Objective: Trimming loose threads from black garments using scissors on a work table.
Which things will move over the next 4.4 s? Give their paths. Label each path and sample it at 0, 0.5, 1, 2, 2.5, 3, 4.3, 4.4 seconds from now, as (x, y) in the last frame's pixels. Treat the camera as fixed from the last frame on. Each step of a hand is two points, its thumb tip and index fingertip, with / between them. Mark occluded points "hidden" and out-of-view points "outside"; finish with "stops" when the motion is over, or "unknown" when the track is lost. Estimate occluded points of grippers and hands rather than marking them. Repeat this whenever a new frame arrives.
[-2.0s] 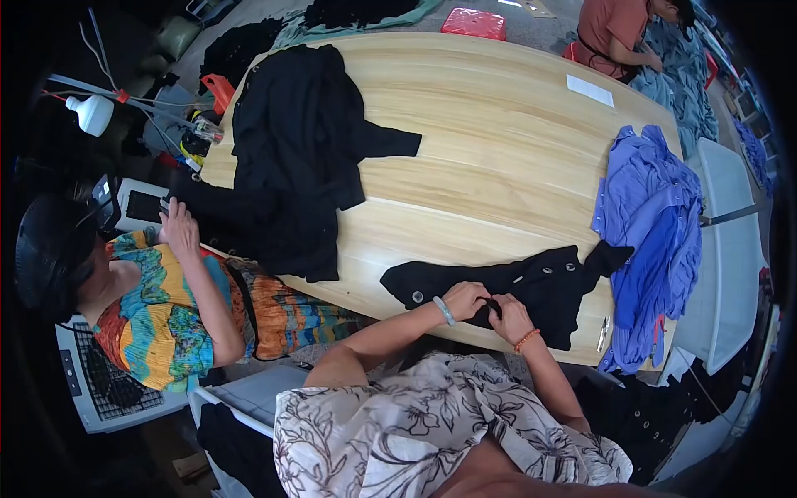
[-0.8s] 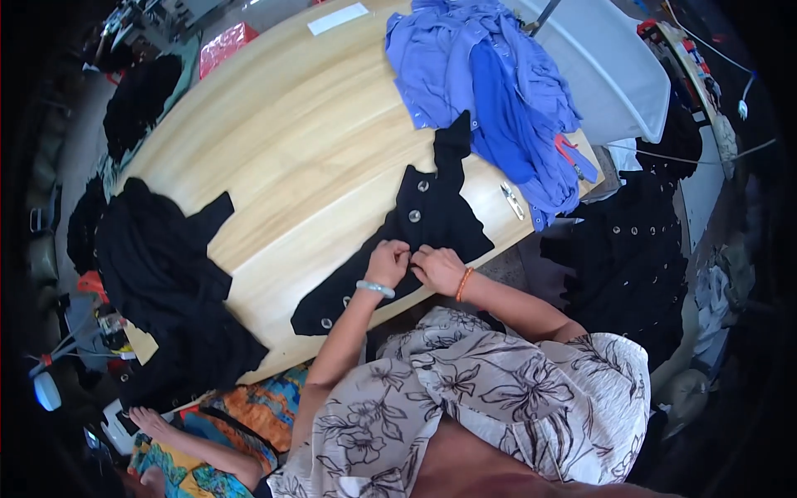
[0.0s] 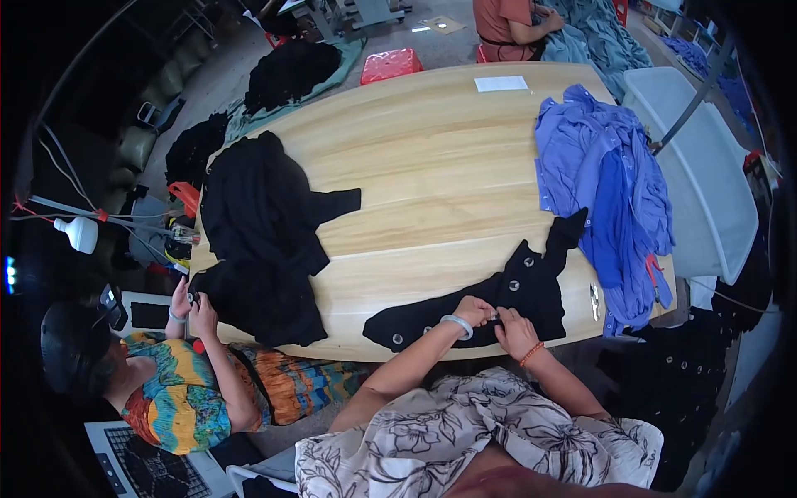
left hand: (494, 312)/(493, 314) (484, 319)/(487, 313) (478, 325)/(478, 323) (512, 306)/(513, 306) (506, 318)/(511, 308) (506, 320)/(511, 317) (544, 303)/(545, 304) (545, 303)/(545, 304)
right hand: (499, 327)/(500, 308) (503, 326)/(495, 314) (505, 337)/(511, 332) (519, 322)/(523, 310) (520, 325)/(519, 313) (525, 330)/(522, 322) (551, 318)/(555, 310) (551, 318)/(555, 309)

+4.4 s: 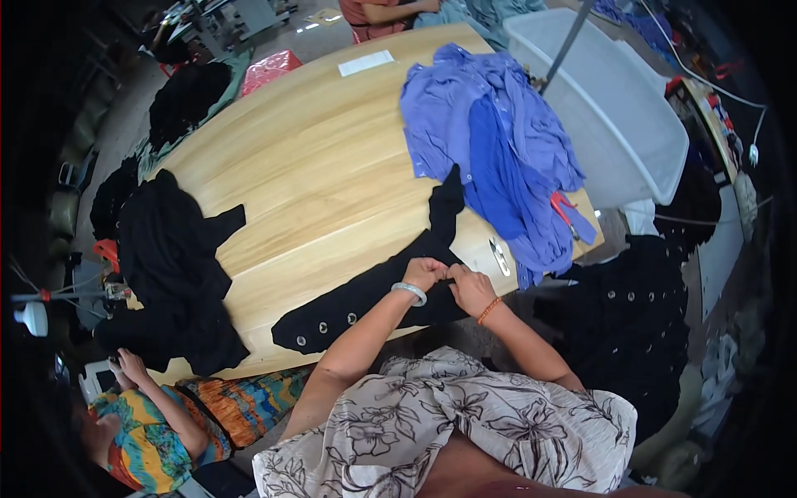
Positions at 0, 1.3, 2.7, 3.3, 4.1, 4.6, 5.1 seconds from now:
black buttoned cardigan: (380, 286) (357, 307) (349, 301) (350, 308) (540, 395) (640, 424) (627, 343)
left hand: (446, 270)/(446, 270) (449, 291)/(451, 281) (334, 330)/(326, 312) (310, 339)/(300, 317) (436, 327)/(446, 307) (511, 405)/(522, 391) (552, 446)/(548, 435)
right hand: (452, 284)/(453, 274) (460, 293)/(457, 280) (446, 273)/(458, 250) (384, 331)/(373, 285) (501, 396)/(533, 363) (656, 423)/(653, 435) (415, 344)/(411, 332)

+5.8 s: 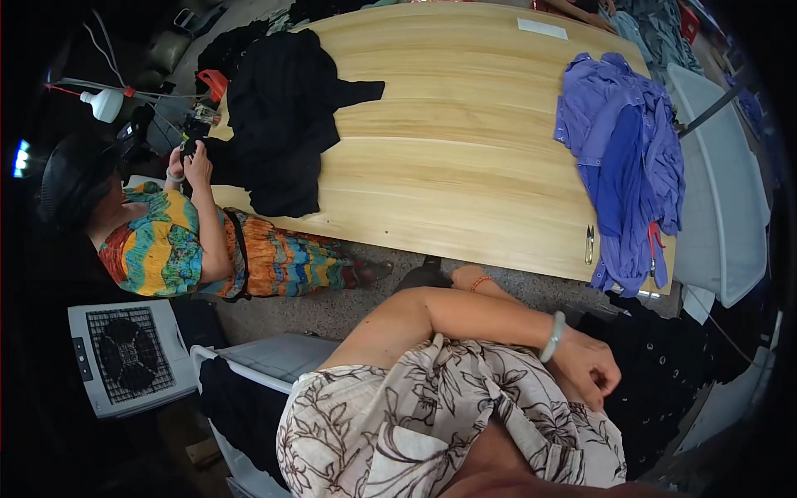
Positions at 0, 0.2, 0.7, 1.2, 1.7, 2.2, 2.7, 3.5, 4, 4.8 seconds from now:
stack of black garments: (284, 100) (284, 100) (284, 100) (284, 100) (284, 100) (301, 104) (270, 110) (388, 95) (467, 120) (440, 108)
left hand: (591, 413)/(592, 397) (597, 407)/(597, 393) (592, 407)/(594, 398) (595, 390)/(603, 386) (435, 147)/(435, 148) (238, 97)/(229, 113) (217, 148)/(213, 130) (383, 102)/(373, 113) (465, 156)/(467, 157) (483, 172)/(487, 177)
right hand: (455, 281)/(455, 278) (469, 308)/(469, 304) (470, 314)/(471, 311) (444, 287)/(446, 284) (435, 225)/(434, 218) (438, 138)/(438, 131) (369, 99)/(371, 86) (454, 68)/(452, 63) (559, 88)/(562, 85) (438, 49)/(442, 40)

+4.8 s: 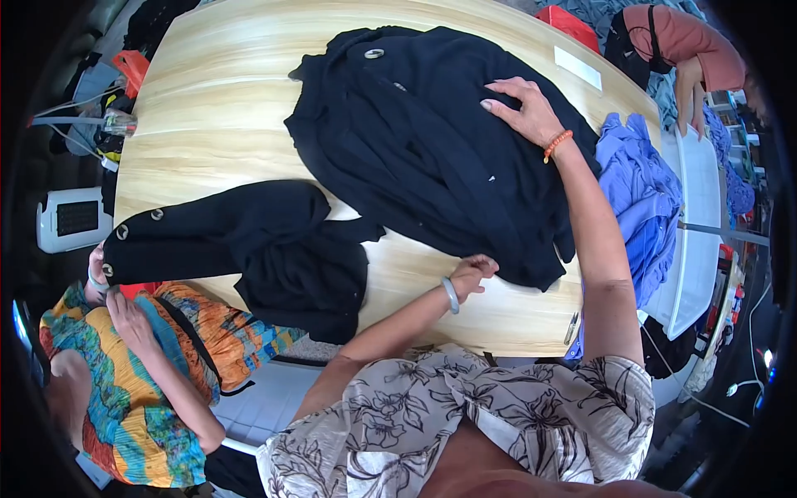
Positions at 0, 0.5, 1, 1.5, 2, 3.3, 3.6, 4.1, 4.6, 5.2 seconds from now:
stack of black garments: (436, 143) (432, 142) (462, 158) (416, 235) stops
black buttoned cardigan: (274, 249) (274, 249) (274, 249) (274, 249) (274, 249) (274, 249) (274, 249) (274, 249) (491, 142) (467, 172)
red air blow gun: (623, 313) (623, 313) (623, 313) (611, 305) (608, 309) (662, 395) (581, 299) (586, 213) (595, 210) (627, 249)
left hand: (492, 260)/(494, 266) (421, 235)/(411, 225) (435, 247)/(417, 261) (414, 286)/(412, 278) (541, 340)/(558, 328) (540, 324)/(557, 307) (458, 234)/(467, 218) (369, 107)/(361, 81) (390, 94)/(412, 86) (298, 182)/(306, 169)
right hand: (488, 104)/(490, 85) (415, 65)/(428, 48) (408, 112)/(414, 86) (611, 323)/(611, 321) (600, 332)/(606, 326) (646, 387)/(645, 381) (573, 317)/(575, 310) (562, 234)/(580, 221) (577, 237)/(593, 222) (600, 273)/(603, 264)

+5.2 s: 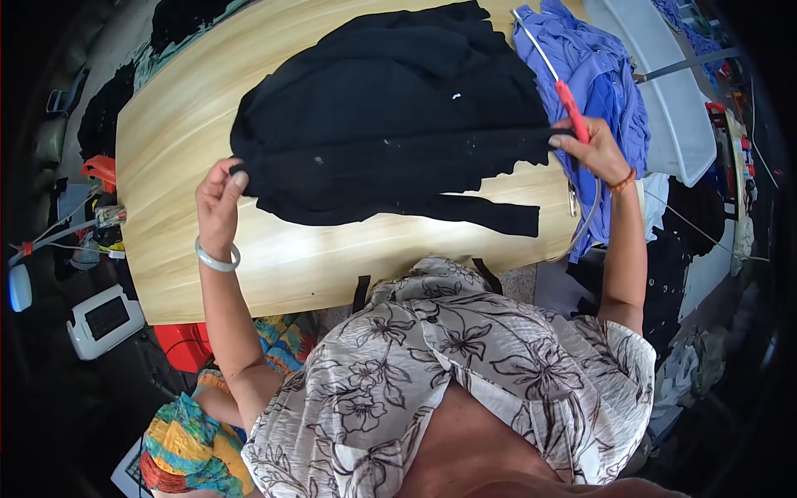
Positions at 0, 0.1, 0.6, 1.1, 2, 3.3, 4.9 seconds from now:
black buttoned cardigan: (392, 112) (395, 103) (409, 92) (416, 100) (398, 99) (353, 101) (379, 112)
red air blow gun: (570, 107) (566, 71) (571, 120) (551, 139) (524, 148) (471, 126) (504, 57)
left hand: (243, 175)/(246, 164) (244, 136)/(251, 129) (447, 118)/(460, 92) (488, 120)/(492, 89) (426, 110)/(404, 69) (397, 107)/(393, 67) (269, 170)/(264, 163)
right hand: (553, 139)/(554, 131) (551, 99)/(556, 98) (569, 131)/(580, 123) (553, 152)/(560, 141) (526, 165)/(535, 148) (473, 145)/(484, 126) (504, 83)/(509, 70)

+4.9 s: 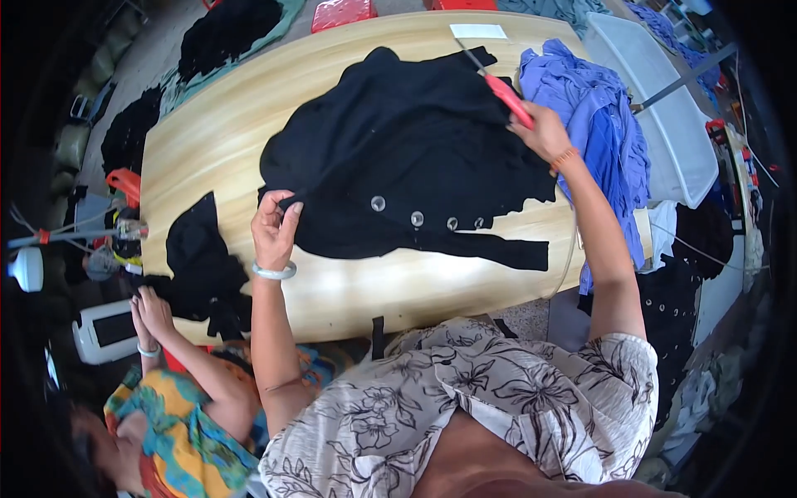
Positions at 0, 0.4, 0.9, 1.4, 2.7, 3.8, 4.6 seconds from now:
black buttoned cardigan: (398, 149) (433, 222) (415, 196) (405, 180) (416, 186) (413, 207) (412, 212)
red air blow gun: (508, 98) (593, 271) (543, 237) (519, 153) (555, 103) (500, 272) (474, 285)
left hand: (296, 198)/(291, 191) (374, 343)/(373, 340) (374, 284)/(370, 282) (282, 167)/(286, 174) (372, 292)/(376, 279) (376, 276)/(372, 269) (413, 255)/(411, 243)
right hand: (509, 123)/(513, 110) (588, 290)/(588, 282) (549, 251)/(553, 248) (516, 171)/(509, 164) (545, 129)/(545, 127) (511, 276)/(500, 260) (485, 289)/(483, 278)

